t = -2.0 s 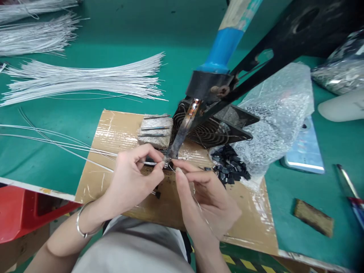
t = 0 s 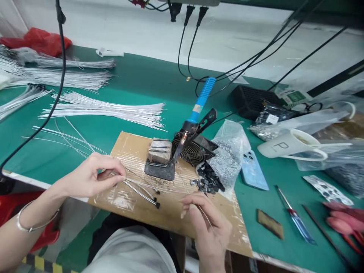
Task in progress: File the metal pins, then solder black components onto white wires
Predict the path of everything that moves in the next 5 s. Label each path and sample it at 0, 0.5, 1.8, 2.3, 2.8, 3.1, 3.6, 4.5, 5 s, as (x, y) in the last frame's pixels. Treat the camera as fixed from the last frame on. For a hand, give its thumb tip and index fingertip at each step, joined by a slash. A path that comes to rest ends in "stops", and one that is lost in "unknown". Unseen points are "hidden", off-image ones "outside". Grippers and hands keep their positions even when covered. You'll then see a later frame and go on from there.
thin silver solder wire: (204, 212) (202, 215) (189, 213) (189, 209) (181, 204) (184, 204) (186, 203) (188, 192) (186, 192)
pair of white wires: (117, 174) (119, 183) (119, 170) (120, 163) (110, 159) (114, 158) (116, 158) (118, 160) (119, 160)
left hand: (123, 176)/(123, 184) (131, 188)/(132, 191) (136, 184)/(130, 193) (84, 121)/(72, 129) (159, 193)/(165, 197) (162, 188)/(161, 196) (165, 187)/(162, 195) (164, 179)/(162, 186) (164, 180)/(161, 188)
right hand: (190, 203)/(184, 205) (184, 200)/(185, 216) (167, 202)/(169, 214) (171, 197)/(172, 209) (165, 193)/(166, 203) (169, 189)/(167, 199) (169, 188)/(169, 200) (175, 182)/(168, 180) (169, 182)/(167, 182)

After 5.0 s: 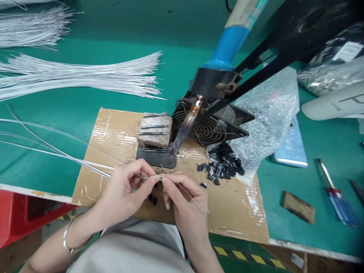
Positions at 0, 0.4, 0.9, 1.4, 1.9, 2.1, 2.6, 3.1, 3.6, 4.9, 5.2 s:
pair of white wires: (83, 161) (85, 161) (84, 161) (84, 162) (82, 165) stops
right hand: (164, 179)/(161, 180) (166, 179)/(163, 184) (166, 179)/(163, 182) (166, 177)/(161, 180) (166, 177)/(162, 182) (166, 177)/(164, 187) (168, 175)/(161, 179) (166, 175)/(161, 176) (163, 180)/(160, 178) (167, 182)/(165, 189) (166, 181)/(162, 184)

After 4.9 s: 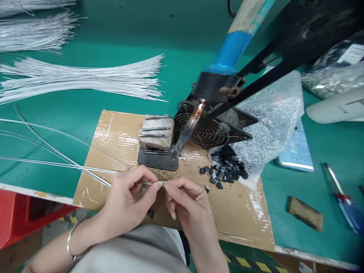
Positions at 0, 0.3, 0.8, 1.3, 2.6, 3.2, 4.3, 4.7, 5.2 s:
thin silver solder wire: (192, 196) (192, 197) (191, 201) (239, 226) (213, 204) (210, 202) (205, 202) stops
pair of white wires: (84, 168) (84, 168) (85, 170) (87, 170) (89, 163) (91, 160) (92, 157) (92, 156) (94, 155)
small black component: (206, 189) (206, 189) (206, 189) (206, 189) (181, 177) (176, 178) (173, 177) (173, 172) (173, 168)
left hand: (156, 181)/(154, 191) (156, 179)/(156, 187) (156, 177)/(155, 186) (154, 175)/(155, 178) (159, 175)/(160, 182) (161, 176)/(163, 184) (164, 175)/(166, 183) (163, 170)/(165, 176) (163, 166)/(166, 173)
right hand: (168, 185)/(166, 192) (167, 184)/(164, 187) (169, 182)/(162, 182) (209, 193)/(212, 189) (179, 178)/(180, 174) (178, 177)/(177, 175) (190, 176)/(176, 167) (197, 182)/(192, 191) (189, 180)/(191, 197)

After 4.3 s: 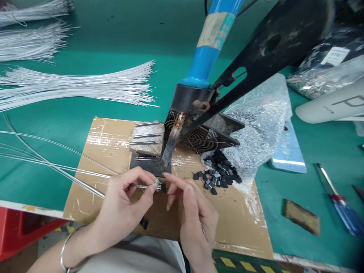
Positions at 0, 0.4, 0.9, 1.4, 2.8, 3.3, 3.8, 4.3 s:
thin silver solder wire: (195, 212) (194, 212) (194, 213) (199, 206) (202, 207) (202, 208) (202, 207) (199, 210)
pair of white wires: (78, 170) (79, 169) (80, 167) (81, 162) stops
small black component: (163, 187) (163, 181) (162, 177) (163, 171) stops
left hand: (154, 184)/(156, 193) (153, 179)/(155, 185) (154, 175)/(156, 182) (153, 169)/(155, 175) stops
right hand: (181, 185)/(166, 175) (188, 191)/(183, 200) (179, 189)/(181, 207) (176, 180)/(182, 197) (181, 178)/(185, 197) (181, 177)/(184, 197) (181, 178)/(184, 198) (178, 181)/(183, 199)

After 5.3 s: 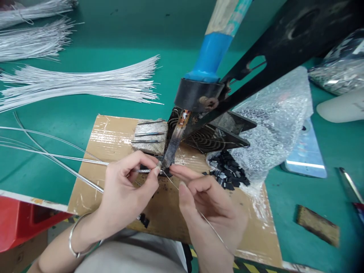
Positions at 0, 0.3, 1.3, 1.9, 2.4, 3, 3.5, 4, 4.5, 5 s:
thin silver solder wire: (200, 213) (200, 213) (196, 214) (196, 214) (196, 214) (195, 215) (193, 213) stops
right hand: (179, 183)/(183, 199) (181, 180)/(183, 198) (178, 182)/(180, 199) (178, 181)/(179, 198) (177, 183)/(179, 197) (178, 182)/(178, 198) (176, 182)/(177, 198) (175, 182)/(176, 197) (173, 183)/(176, 197) (171, 185)/(174, 194)

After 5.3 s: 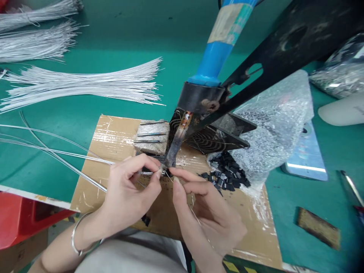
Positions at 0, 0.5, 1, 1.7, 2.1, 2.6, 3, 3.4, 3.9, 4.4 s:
thin silver solder wire: (193, 212) (194, 213) (194, 213) (266, 231) (273, 233) (264, 206) (214, 205) (166, 204) (194, 233) (187, 238)
white wire pair with black component: (72, 169) (72, 169) (72, 169) (72, 169) (72, 169) (72, 169) (72, 169) (77, 170) (88, 171) (88, 171)
pair of white wires: (85, 158) (86, 158) (85, 157) (82, 163) (81, 161) (81, 161) (81, 161) (82, 164) (91, 165) (91, 165)
small black component: (168, 174) (168, 173) (167, 173) (159, 178) (156, 187) (156, 187) (156, 187) (155, 186) (148, 196) (148, 196)
pair of white wires: hidden hidden hidden hidden hidden hidden (84, 92) (77, 105) (88, 160) (90, 175)
left hand: (155, 172)/(161, 179) (155, 171)/(159, 178) (155, 172)/(160, 180) (149, 176)/(150, 182) (119, 159)/(123, 160) (117, 101)/(115, 95) (94, 86)/(99, 90) (86, 99)/(92, 104) (90, 155)/(97, 158) (97, 177)/(104, 176)
right hand: (174, 183)/(177, 194) (174, 183)/(177, 195) (173, 184)/(176, 192) (232, 183)/(235, 191) (256, 188)/(250, 195) (283, 199)/(251, 192) (220, 209)/(204, 201) (151, 199)/(152, 192) (184, 218)/(171, 218) (163, 216)/(161, 234)

